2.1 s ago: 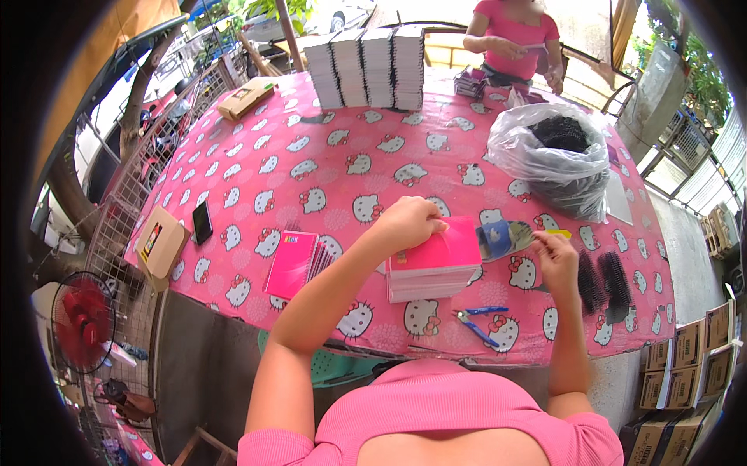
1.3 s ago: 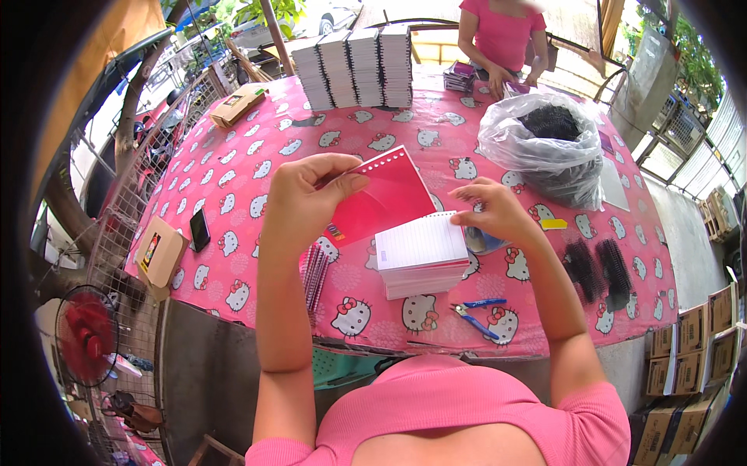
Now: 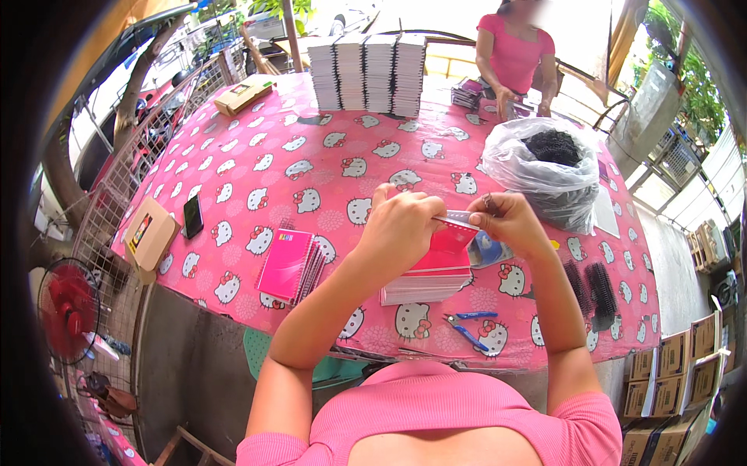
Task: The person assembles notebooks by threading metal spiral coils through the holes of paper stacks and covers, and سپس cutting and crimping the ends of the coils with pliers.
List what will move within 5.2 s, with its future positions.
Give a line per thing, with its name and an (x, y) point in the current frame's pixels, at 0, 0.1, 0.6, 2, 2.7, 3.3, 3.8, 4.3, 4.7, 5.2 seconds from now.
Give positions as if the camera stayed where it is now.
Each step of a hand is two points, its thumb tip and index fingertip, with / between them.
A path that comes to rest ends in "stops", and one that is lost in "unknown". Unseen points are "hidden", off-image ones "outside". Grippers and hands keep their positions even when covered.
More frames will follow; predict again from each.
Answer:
blue slide sandal: (491, 249) (491, 249) (491, 249) (491, 249) (491, 249) (517, 188) (513, 196) (446, 184) (499, 254) (502, 250)
blue-handled cutting pliers: (466, 325) (466, 325) (466, 325) (466, 325) (466, 325) (466, 325) (466, 325) (466, 325) (466, 325) (469, 297)
pink notebook: (441, 242) (446, 241) (443, 244) (447, 235) (443, 239) (448, 239) (446, 239) (444, 232) (415, 231) (422, 239)
black spiral coil: (490, 206) (500, 228) (494, 244) (492, 230) (510, 242) (509, 243) (484, 233) (456, 219) (445, 206) (446, 240)
left hand: (436, 223)/(440, 212) (441, 228)/(447, 213) (439, 233)/(441, 213) (451, 230)/(448, 214) (448, 234)/(445, 214) (451, 235)/(439, 217) (444, 227)/(433, 199) (405, 224)/(399, 201) (430, 219)/(431, 203) (430, 271)/(431, 263)
right hand: (467, 217)/(467, 214) (480, 220)/(473, 220) (474, 242)/(483, 215) (474, 230)/(482, 215) (510, 225)/(512, 205) (506, 209)/(506, 192) (492, 219)/(477, 193) (467, 199)/(451, 172) (501, 277)/(513, 250) (466, 316)/(477, 280)

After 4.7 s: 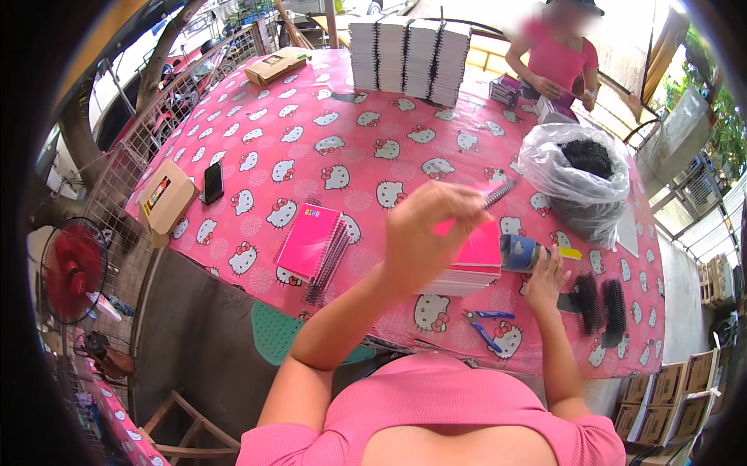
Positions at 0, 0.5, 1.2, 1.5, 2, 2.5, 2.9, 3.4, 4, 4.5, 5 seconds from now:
blue-handled cutting pliers: (486, 324) (498, 296) (483, 302) (484, 316) (497, 328) stops
pink notebook: (458, 221) (458, 231) (461, 240) (389, 223) (310, 238) stops
pink notebook: (472, 247) (472, 247) (472, 247) (472, 247) (472, 247) (472, 247) (485, 244) (492, 228) (499, 225) (506, 229) (501, 232)
black spiral coil: (488, 200) (482, 235) (483, 247) (408, 241) (327, 244) stops
black spiral coil: hidden hidden hidden hidden hidden hidden hidden hidden hidden (552, 249) (536, 254)
left hand: (473, 212)/(478, 195) (464, 264)/(467, 256) (458, 274)/(464, 266) (339, 214)/(327, 225) (269, 248)/(272, 241) (255, 245)/(259, 238) (383, 218)/(373, 192) (490, 244)/(493, 221) (496, 241)/(492, 227) (494, 247)/(492, 232) (493, 251)/(494, 233)
right hand: (523, 279)/(538, 253) (491, 315)/(508, 280) (491, 311)/(482, 297) (480, 327)/(489, 307) (333, 243)/(344, 218) (360, 306)/(364, 236) (498, 244)/(513, 236) (476, 255)/(500, 241) (587, 293)/(591, 290) (536, 251)/(544, 237) (521, 253)/(525, 245)

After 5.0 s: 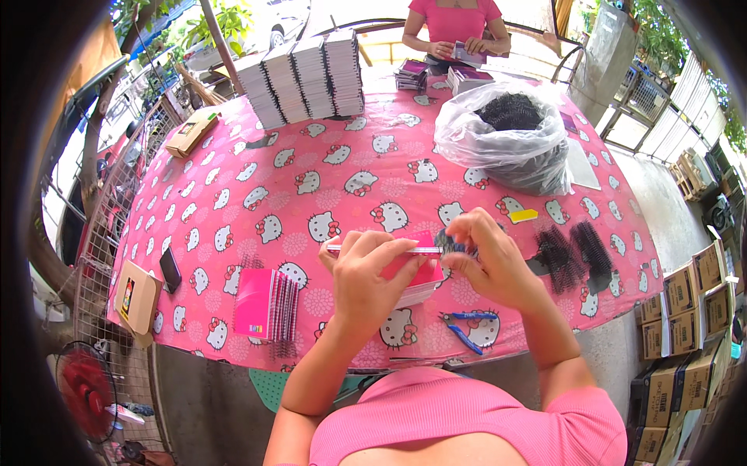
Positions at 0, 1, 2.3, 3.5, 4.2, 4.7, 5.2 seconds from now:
blue slide sandal: (458, 243) (473, 238) (452, 185) (477, 244) stops
blue-handled cutting pliers: (465, 325) (465, 325) (465, 325) (436, 312) (464, 323) stops
pink notebook: (394, 256) (399, 260) (396, 265) (384, 261) (233, 287) (260, 310) (253, 305)
pink notebook: (420, 275) (420, 275) (420, 275) (420, 275) (420, 275) (400, 256) (377, 254)
black spiral coil: (465, 248) (455, 257) (400, 247) (407, 262) (229, 275) (275, 308) (271, 306)
left hand: (417, 261)/(410, 244) (417, 263)/(404, 246) (364, 259)/(354, 238) (404, 297)/(390, 298) (188, 293)/(179, 281) (275, 280)/(272, 253) (385, 253)/(358, 210)
right hand: (446, 254)/(449, 243) (486, 244)/(490, 225) (469, 198)/(475, 179) (434, 329)/(438, 293) (465, 331)/(469, 311) (427, 238)/(438, 234) (395, 261)/(406, 238)

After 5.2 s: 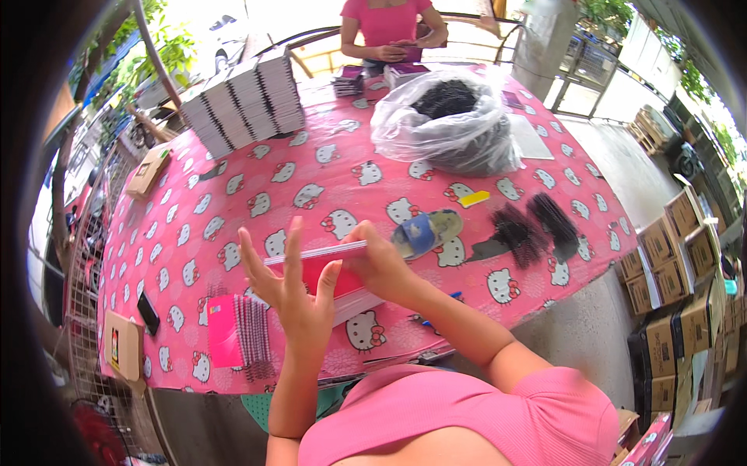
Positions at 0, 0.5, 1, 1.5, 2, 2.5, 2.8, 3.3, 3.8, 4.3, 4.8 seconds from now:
blue slide sandal: (426, 233) (426, 233) (426, 233) (426, 233) (426, 233) (426, 233) (426, 233) (426, 233) (426, 233) (398, 194) (422, 192)
pink notebook: (321, 264) (327, 271) (323, 271) (329, 270) (320, 271) (325, 269) (324, 268) (325, 271) (330, 274) (333, 272) (344, 271)
black spiral coil: hidden hidden (502, 222) (507, 225) (419, 243) (398, 242) (397, 243) (391, 250) (421, 247) (399, 253) (398, 250)
left hand: (329, 262)/(293, 225) (338, 262)/(330, 252) (341, 268)/(326, 259) (341, 263)/(327, 255) (343, 263)/(329, 255) (348, 264)/(332, 255) (349, 265)/(332, 254) (345, 270)/(331, 256) (340, 273)/(323, 258) (347, 269)/(327, 258) (359, 261)/(328, 234)
right hand: (345, 268)/(350, 243) (530, 213)/(538, 210) (495, 216)/(497, 211) (492, 230)/(505, 225) (395, 253)/(387, 229) (380, 248)/(373, 238) (383, 250)/(372, 245) (363, 264)/(362, 246) (470, 251)/(480, 243) (427, 204)/(429, 182) (394, 215)/(383, 190)

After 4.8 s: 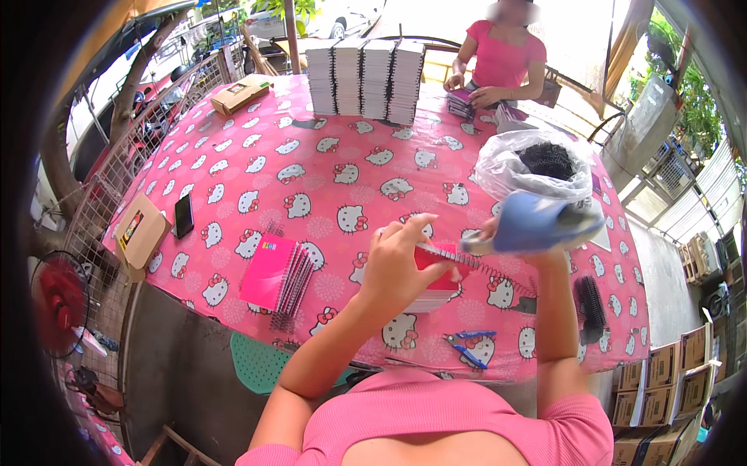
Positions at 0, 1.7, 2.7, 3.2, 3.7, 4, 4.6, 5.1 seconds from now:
blue slide sandal: (535, 226) (487, 259) stops
blue-handled cutting pliers: (467, 345) (449, 318) (457, 341) stops
pink notebook: (428, 262) (419, 261) (272, 263) stops
pink notebook: (432, 284) (432, 284) (432, 284) (431, 262) (432, 259) (442, 251) (433, 252) (432, 254)
black spiral coil: (476, 266) (441, 271) (292, 270) stops
left hand: (447, 259)/(434, 224) (422, 300)/(423, 290) (231, 276)/(231, 275) (223, 270)/(215, 255) (419, 261)/(414, 223) (446, 252)/(442, 243) (447, 256)/(443, 244) (449, 262)/(443, 248)
right hand: (485, 235)/(486, 210) (444, 333)/(455, 303) (464, 307)/(476, 290) (454, 256)/(462, 250) (436, 267)/(450, 257) (482, 268)/(497, 247) (497, 271)/(497, 254) (480, 270)/(475, 257)

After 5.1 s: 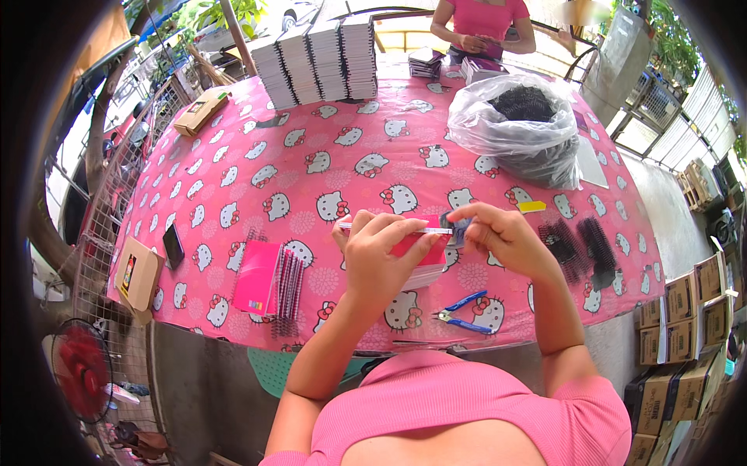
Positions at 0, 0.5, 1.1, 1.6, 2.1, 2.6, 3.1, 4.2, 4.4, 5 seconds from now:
blue slide sandal: (462, 230) (462, 230) (502, 170) (523, 190) (474, 225) (435, 255) (435, 255) (435, 255) (435, 255) (519, 179)
pink notebook: (403, 236) (289, 282) (323, 271) (325, 280) (330, 276) (348, 230) (348, 247) (352, 259) (352, 265) (356, 273)
black spiral coil: (469, 230) (463, 230) (476, 237) (482, 236) (481, 228) (442, 197) (450, 209) (449, 225) (442, 230) (485, 234)
left hand: (429, 237)/(419, 224) (437, 240)/(424, 225) (428, 238)/(411, 223) (430, 236)/(413, 224) (427, 232)/(418, 219) (401, 217)/(394, 201) (404, 221)/(398, 204) (420, 234)/(407, 223) (418, 238)/(408, 227) (428, 234)/(412, 219)
right hand: (465, 240)/(457, 227) (453, 233)/(453, 217) (484, 196)/(486, 180) (480, 205)/(476, 184) (494, 215)/(494, 200) (404, 279)/(429, 189) (461, 215)/(463, 172) (438, 226)/(443, 219) (437, 233)/(441, 225) (489, 208)/(480, 182)

